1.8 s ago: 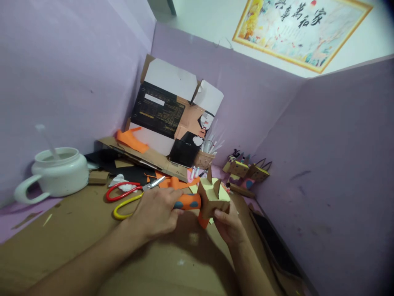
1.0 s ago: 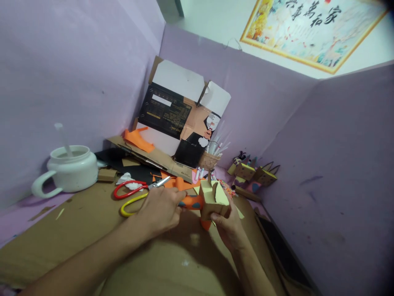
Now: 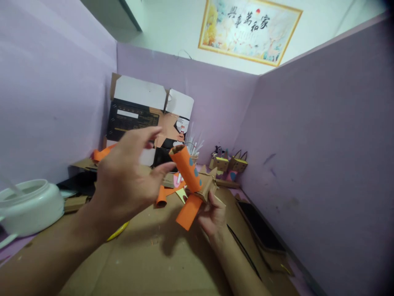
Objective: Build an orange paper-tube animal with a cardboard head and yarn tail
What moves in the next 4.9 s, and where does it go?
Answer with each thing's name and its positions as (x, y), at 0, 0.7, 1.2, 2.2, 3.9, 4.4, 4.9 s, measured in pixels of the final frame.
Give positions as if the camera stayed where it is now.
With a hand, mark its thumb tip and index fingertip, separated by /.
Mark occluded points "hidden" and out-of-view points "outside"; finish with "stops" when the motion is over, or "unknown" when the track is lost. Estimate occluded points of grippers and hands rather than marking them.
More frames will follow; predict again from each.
orange spotted tube animal with cardboard head: (194, 184) (174, 197) (171, 201) (175, 202) (178, 197) (176, 199) (176, 204)
left hand: (172, 166)/(163, 137) (154, 183)/(149, 156) (143, 201)/(149, 192) (154, 198)/(151, 192) (165, 196)/(161, 196) (151, 198)/(137, 176) (151, 200)/(150, 194)
right hand: (208, 189)/(199, 184) (190, 194)/(173, 197) (186, 206)/(178, 199) (186, 206)/(180, 197) (187, 207)/(182, 196) (187, 212)/(185, 200) (191, 211)/(187, 205)

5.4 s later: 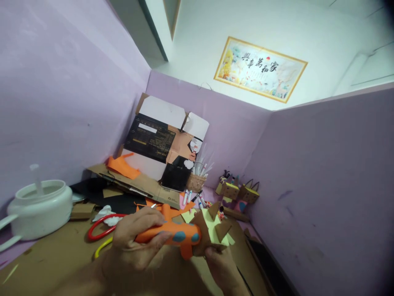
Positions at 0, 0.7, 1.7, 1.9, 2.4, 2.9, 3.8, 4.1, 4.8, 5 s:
left hand: (165, 231)/(167, 225) (164, 233)/(165, 228) (165, 204)/(166, 210) (165, 206)/(162, 221) (163, 209)/(160, 225) (163, 211)/(160, 227) (160, 209)/(162, 222) stops
right hand: (203, 251)/(198, 221) (199, 253)/(195, 239) (204, 244)/(209, 213) (202, 246)/(209, 213) (202, 246)/(206, 221) (205, 246)/(208, 216) (203, 245)/(204, 235) (204, 245)/(204, 234) (205, 245)/(206, 219) (204, 245)/(207, 221)

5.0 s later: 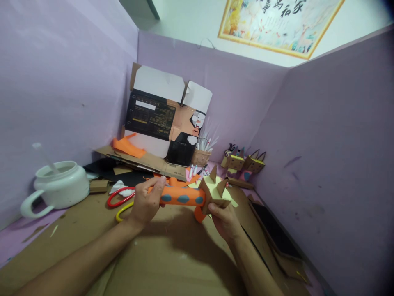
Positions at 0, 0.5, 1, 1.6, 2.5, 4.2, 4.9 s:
orange spotted tube animal with cardboard head: (195, 197) (195, 197) (195, 196) (197, 192) (206, 186) (188, 197) (214, 180)
left hand: (165, 178)/(168, 189) (165, 178)/(168, 190) (165, 176)/(169, 187) (173, 179)/(172, 173) (182, 192)/(176, 177) (160, 170)/(165, 182) unknown
right hand: (207, 206)/(210, 187) (207, 206)/(208, 202) (210, 203)/(208, 210) (209, 191)/(205, 187) (208, 191)/(189, 193) (201, 206)/(206, 181) (229, 187)/(229, 178)

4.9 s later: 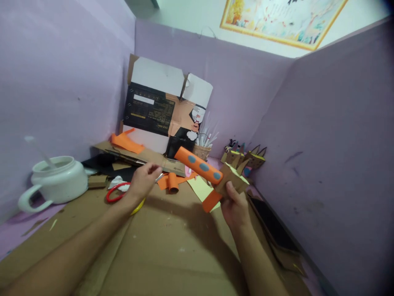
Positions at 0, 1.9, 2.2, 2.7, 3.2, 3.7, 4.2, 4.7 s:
orange spotted tube animal with cardboard head: (212, 175) (194, 190) (196, 185) (194, 189) (194, 188) (195, 190) (195, 189) (207, 192)
short orange paper tube: (173, 183) (165, 194) (166, 192) (166, 193) (167, 194) (166, 194) (165, 194) (156, 194)
right hand: (227, 182)/(228, 173) (208, 205)/(209, 185) (209, 199)/(213, 184) (207, 216)/(205, 193) (204, 218)/(205, 207) (203, 220)/(204, 209) (202, 211)/(205, 202) (211, 213)/(210, 206)

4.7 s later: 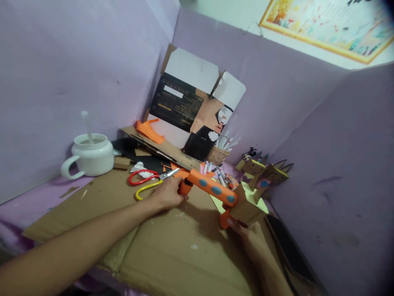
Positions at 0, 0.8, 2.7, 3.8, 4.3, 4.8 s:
orange spotted tube animal with cardboard head: (225, 196) (225, 197) (220, 197) (247, 194) (247, 200) (240, 198)
left hand: (186, 197)/(185, 189) (187, 198)/(184, 191) (178, 198)/(186, 179) (235, 183)/(224, 182) (240, 175)/(224, 172) (222, 161)/(212, 164)
right hand: (228, 217)/(226, 211) (227, 216)/(225, 207) (237, 219)/(239, 204) (259, 216)/(268, 197) unknown

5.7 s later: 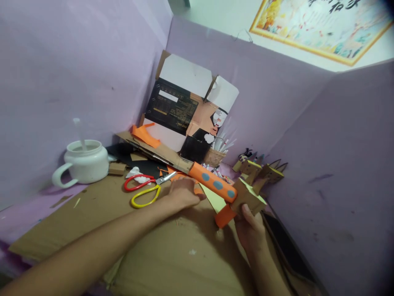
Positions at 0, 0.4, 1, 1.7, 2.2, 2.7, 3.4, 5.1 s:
orange spotted tube animal with cardboard head: (225, 191) (229, 190) (217, 197) (216, 197) (217, 199) (217, 201) (217, 201) (207, 201)
short orange paper tube: (198, 189) (186, 192) (182, 193) (181, 195) (182, 197) (185, 200) (184, 200) hidden
left hand: (203, 198)/(197, 193) (191, 194)/(193, 183) (185, 203)/(182, 189) (185, 206)/(183, 193) (185, 205)/(182, 199) (186, 210)/(182, 203) (187, 209)/(183, 204) (196, 185)/(190, 184)
right hand: (243, 203)/(243, 190) (247, 204)/(246, 195) (232, 211)/(234, 197) (235, 216)/(234, 198) (237, 219)/(239, 197) (235, 224)/(234, 204) (237, 226)/(238, 201) unknown

